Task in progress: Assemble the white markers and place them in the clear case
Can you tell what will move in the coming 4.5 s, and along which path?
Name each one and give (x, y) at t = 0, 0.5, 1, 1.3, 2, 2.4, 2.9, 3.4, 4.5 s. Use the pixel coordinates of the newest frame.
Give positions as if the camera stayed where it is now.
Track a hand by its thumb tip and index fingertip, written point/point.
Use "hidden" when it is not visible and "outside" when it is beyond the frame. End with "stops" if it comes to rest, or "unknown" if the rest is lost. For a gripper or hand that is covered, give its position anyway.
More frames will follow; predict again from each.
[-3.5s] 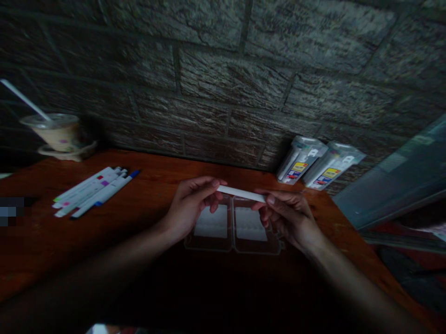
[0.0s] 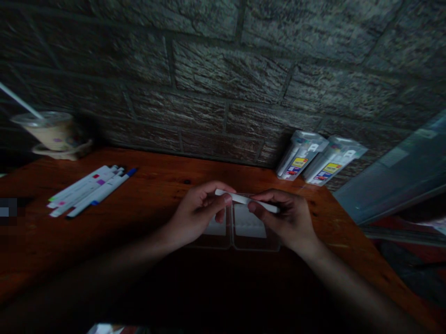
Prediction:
all-white marker: (245, 200) (237, 193) (234, 194) (234, 194) (236, 191) (244, 189) (246, 189) (245, 194) (245, 202)
left hand: (235, 197)/(236, 197) (222, 184)/(225, 188) (219, 181)/(222, 185) (217, 181)/(221, 185) (218, 180)/(225, 184) (222, 185)/(238, 182) (229, 194)/(238, 180) (225, 188)/(233, 189) (236, 205)/(238, 199)
right hand: (248, 205)/(248, 202) (251, 204)/(250, 199) (252, 208)/(248, 195) (252, 210)/(246, 197) (258, 195)/(251, 192) (267, 184)/(265, 185) (267, 184)/(266, 186) (270, 187)/(268, 191) (249, 207)/(253, 205)

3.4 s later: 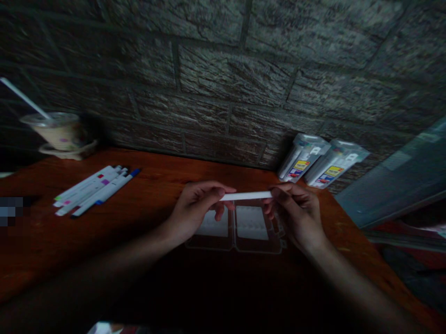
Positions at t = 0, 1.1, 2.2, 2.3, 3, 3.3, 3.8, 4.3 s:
all-white marker: (248, 196) (248, 204) (245, 215) (245, 215) (246, 210) (243, 204) (237, 198) (235, 194)
left hand: (227, 190)/(236, 191) (239, 207)/(240, 201) (247, 222)/(246, 217) (247, 221)/(246, 217) (242, 213)/(244, 209) (238, 202)/(239, 202) (230, 190)/(229, 197) (226, 184)/(224, 192)
right hand: (272, 190)/(270, 194) (251, 209)/(255, 207) (244, 219)/(247, 217) (244, 218)/(246, 218) (245, 215)/(246, 211) (248, 212)/(247, 204) (256, 203)/(249, 208) (260, 203)/(247, 194)

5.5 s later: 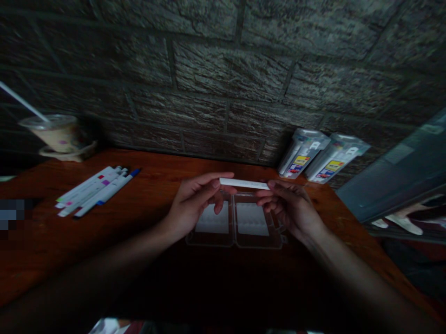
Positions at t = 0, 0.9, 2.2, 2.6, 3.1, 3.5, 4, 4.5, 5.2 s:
all-white marker: (245, 184) (246, 187) (246, 200) (247, 207) (244, 210) (245, 206) (240, 199) (237, 194) (235, 192)
left hand: (224, 182)/(234, 174) (232, 191)/(237, 180) (238, 205)/(242, 197) (242, 211)/(243, 209) (247, 219)/(248, 213) (242, 209)/(241, 205) (233, 193)/(232, 200) (227, 186)/(225, 191) (225, 182)/(222, 186)
right hand: (268, 182)/(265, 186) (267, 184)/(264, 183) (251, 202)/(252, 205) (244, 215)/(242, 211) (244, 214)/(244, 213) (244, 210)/(244, 207) (250, 205)/(250, 203) (252, 202)/(250, 202) (257, 204)/(249, 192)

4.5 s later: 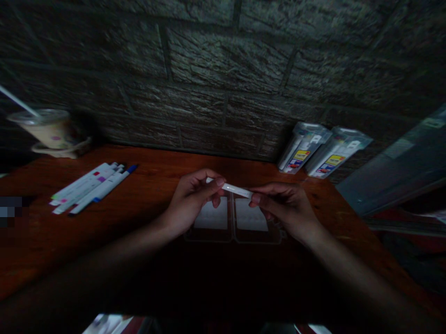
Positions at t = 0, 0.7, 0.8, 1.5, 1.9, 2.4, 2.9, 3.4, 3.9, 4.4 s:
all-white marker: (236, 189) (233, 187) (233, 187) (231, 186) (232, 186) (228, 187) (235, 197) (252, 228) (253, 229) (230, 195)
left hand: (226, 181)/(224, 186) (223, 177)/(220, 181) (222, 177)/(219, 181) (221, 176)/(218, 181) (221, 176)/(219, 177) (224, 177)/(224, 175) (235, 196)/(242, 189) (247, 229)/(261, 218) (245, 226)/(260, 216) (234, 187)/(234, 193)
right hand: (251, 197)/(249, 197) (256, 199)/(248, 187) (256, 200)/(247, 187) (256, 200)/(245, 185) (262, 198)/(248, 186) (245, 208)/(239, 199) (242, 215)/(236, 212) stops

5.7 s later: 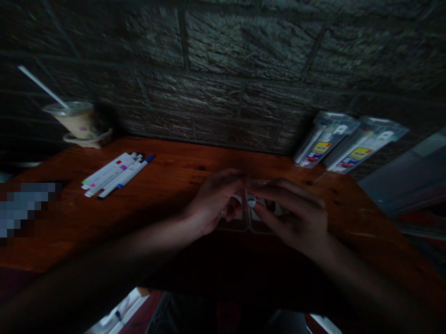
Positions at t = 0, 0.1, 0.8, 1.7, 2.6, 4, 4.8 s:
all-white marker: (251, 199) (252, 199) (247, 192) (215, 188) (210, 196) stops
left hand: (252, 180)/(250, 178) (254, 179)/(252, 181) (254, 174)/(235, 174) (214, 191)/(206, 180) (206, 223)/(212, 220) (206, 223)/(211, 220) (207, 228)/(210, 222)
right hand: (254, 204)/(246, 195) (255, 204)/(247, 195) (270, 187)/(269, 168) (217, 169)/(221, 162) (214, 185)/(213, 183) (213, 188)/(212, 187) (214, 189)/(211, 184)

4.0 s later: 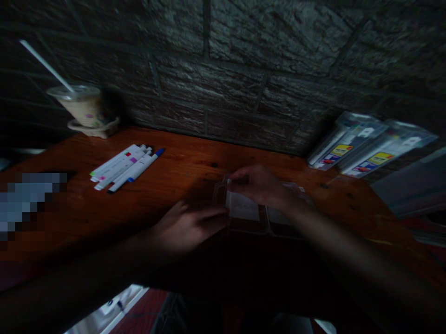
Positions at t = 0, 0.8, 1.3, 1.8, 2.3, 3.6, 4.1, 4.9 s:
all-white marker: (229, 199) (228, 199) (233, 209) stops
white marker with blue cap: (146, 165) (146, 165) (146, 165) (158, 157) (266, 171) (292, 165) (297, 166) (300, 172)
left hand: (225, 225)/(228, 220) (226, 230)/(228, 223) (185, 172)/(188, 171) (162, 162)/(158, 162) (265, 169)/(256, 170) (263, 164)/(270, 159) (270, 171)/(276, 159) (273, 169)/(278, 170)
right hand: (227, 187)/(226, 186) (228, 188)/(225, 183) (237, 173)/(235, 169) (277, 171)/(270, 169) (284, 176)/(275, 178) (306, 161)/(302, 167) (308, 161)/(304, 167) (311, 162)/(307, 169)

